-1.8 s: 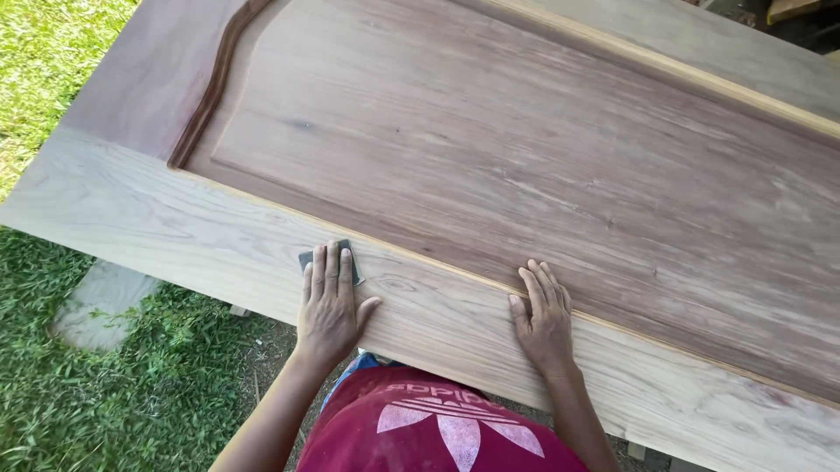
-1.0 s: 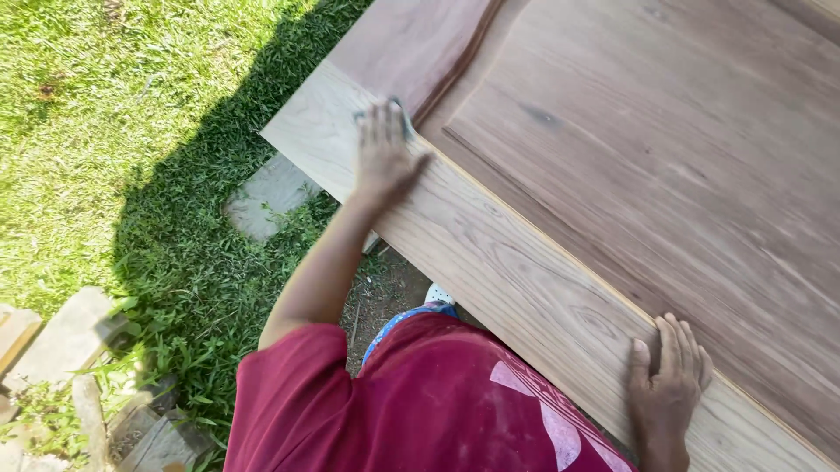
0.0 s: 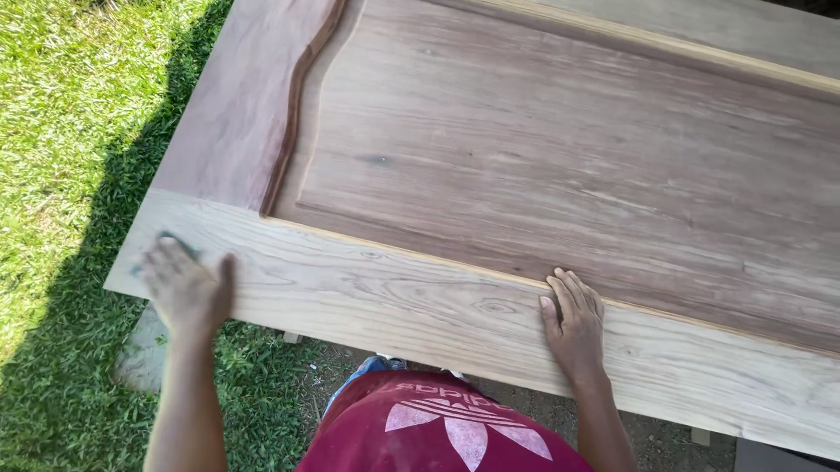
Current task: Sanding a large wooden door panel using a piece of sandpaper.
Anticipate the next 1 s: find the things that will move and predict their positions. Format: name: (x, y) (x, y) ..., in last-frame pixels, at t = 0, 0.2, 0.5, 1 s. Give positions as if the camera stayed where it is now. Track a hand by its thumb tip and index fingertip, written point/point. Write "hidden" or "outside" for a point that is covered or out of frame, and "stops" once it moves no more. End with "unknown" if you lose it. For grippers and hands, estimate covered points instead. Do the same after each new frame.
dark gray sandpaper piece: (167, 260) (183, 277) (397, 312) (482, 331)
left hand: (230, 252)/(164, 239) (250, 263)/(184, 256) (432, 345)/(392, 295) (524, 385)/(495, 322)
right hand: (545, 299)/(552, 278) (549, 309)/(559, 282) (606, 320)/(620, 294) (702, 344)/(727, 326)

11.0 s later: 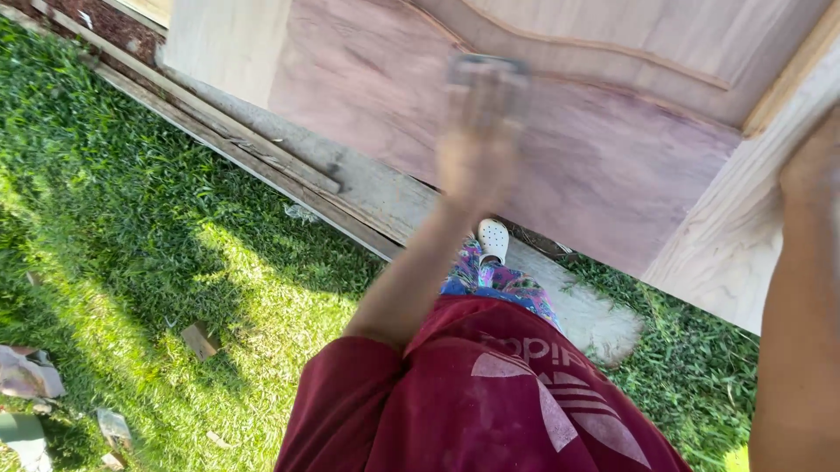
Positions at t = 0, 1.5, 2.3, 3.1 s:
dark gray sandpaper piece: (488, 76) (533, 100) (401, 93) (354, 132)
left hand: (508, 125)/(514, 82) (534, 139)/(555, 102) (409, 121)/(409, 87) (365, 152)/(363, 124)
right hand: outside/(827, 63) outside outside outside

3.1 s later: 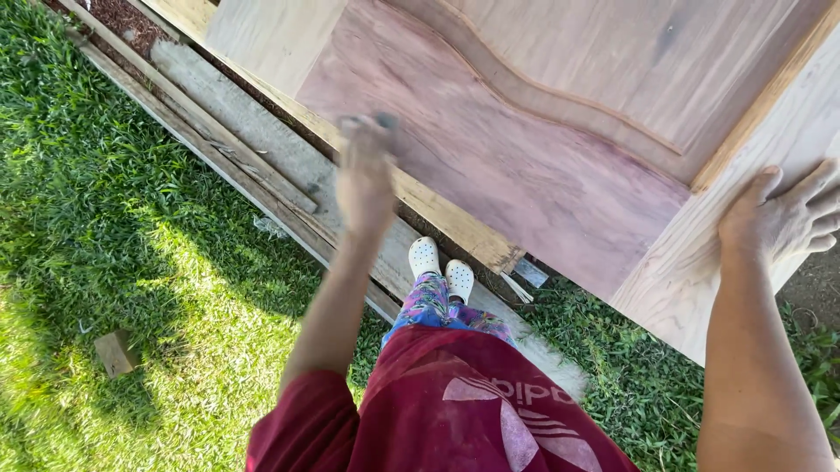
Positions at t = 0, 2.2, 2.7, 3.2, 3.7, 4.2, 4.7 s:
dark gray sandpaper piece: (370, 135) (350, 18) outside (528, 152) (656, 225) (464, 147) (391, 155)
left hand: (377, 154)/(379, 130) (368, 67)/(382, 36) (370, 19)/outside (520, 193)/(535, 162) (635, 247)/(665, 214) (481, 175)/(481, 142) (414, 181)/(418, 155)

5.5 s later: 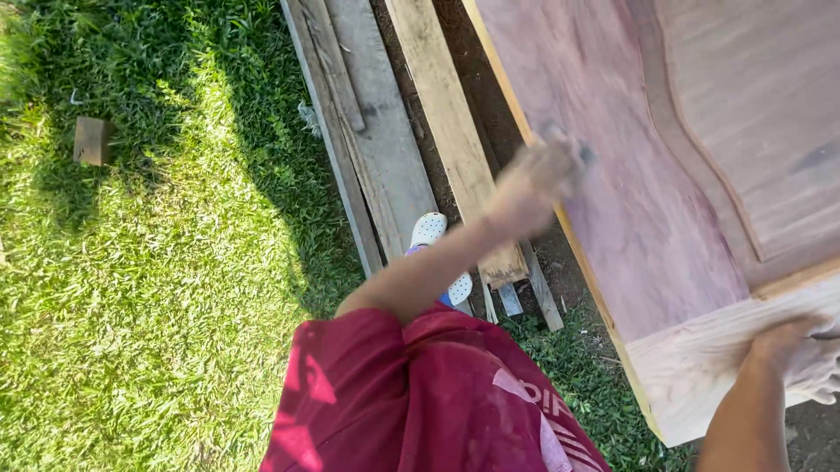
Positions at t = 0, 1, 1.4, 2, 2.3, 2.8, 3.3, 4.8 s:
dark gray sandpaper piece: (563, 155) (504, 23) (505, 12) (518, 31) (616, 262) (582, 172) hidden hidden
left hand: (548, 190)/(573, 160) (515, 67)/(516, 31) (511, 50)/(514, 15) (519, 72)/(534, 46) (605, 293)/(636, 274) (571, 208)/(592, 190) (547, 92)/(553, 91) (600, 27)/(602, 14)
right hand: (830, 318)/outside outside outside (834, 327)/outside (829, 325)/outside (818, 328)/outside (818, 328)/(833, 344) (818, 346)/(809, 352)

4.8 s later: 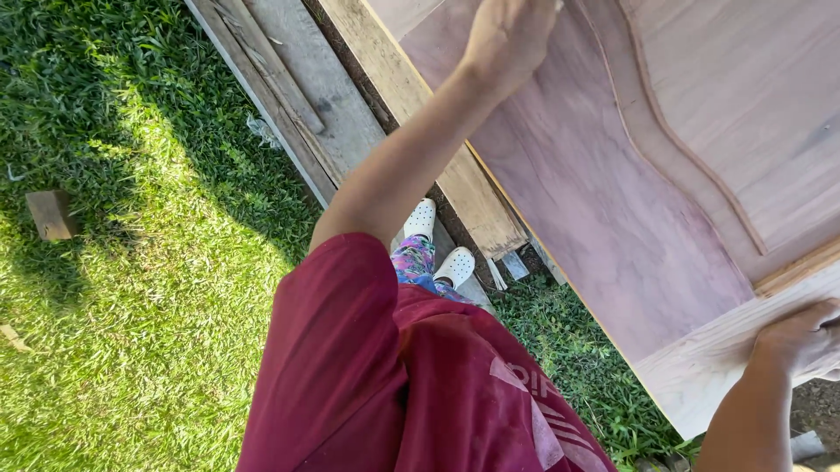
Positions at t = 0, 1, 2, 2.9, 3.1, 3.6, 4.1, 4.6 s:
dark gray sandpaper piece: hidden (575, 30) (565, 127) (566, 102) (569, 104) (629, 156) (702, 255) (692, 305)
left hand: (562, 24)/outside (552, 74)/(599, 31) (549, 139)/(585, 111) (574, 143)/(595, 107) (583, 146)/(597, 107) (622, 199)/(653, 165) (668, 277)/(721, 257) (668, 317)/(716, 296)
right hand: (838, 305)/(829, 304) (836, 300)/(811, 291) outside/(827, 282) (835, 297)/outside (829, 295)/outside (819, 286)/outside (818, 289)/outside (826, 283)/outside

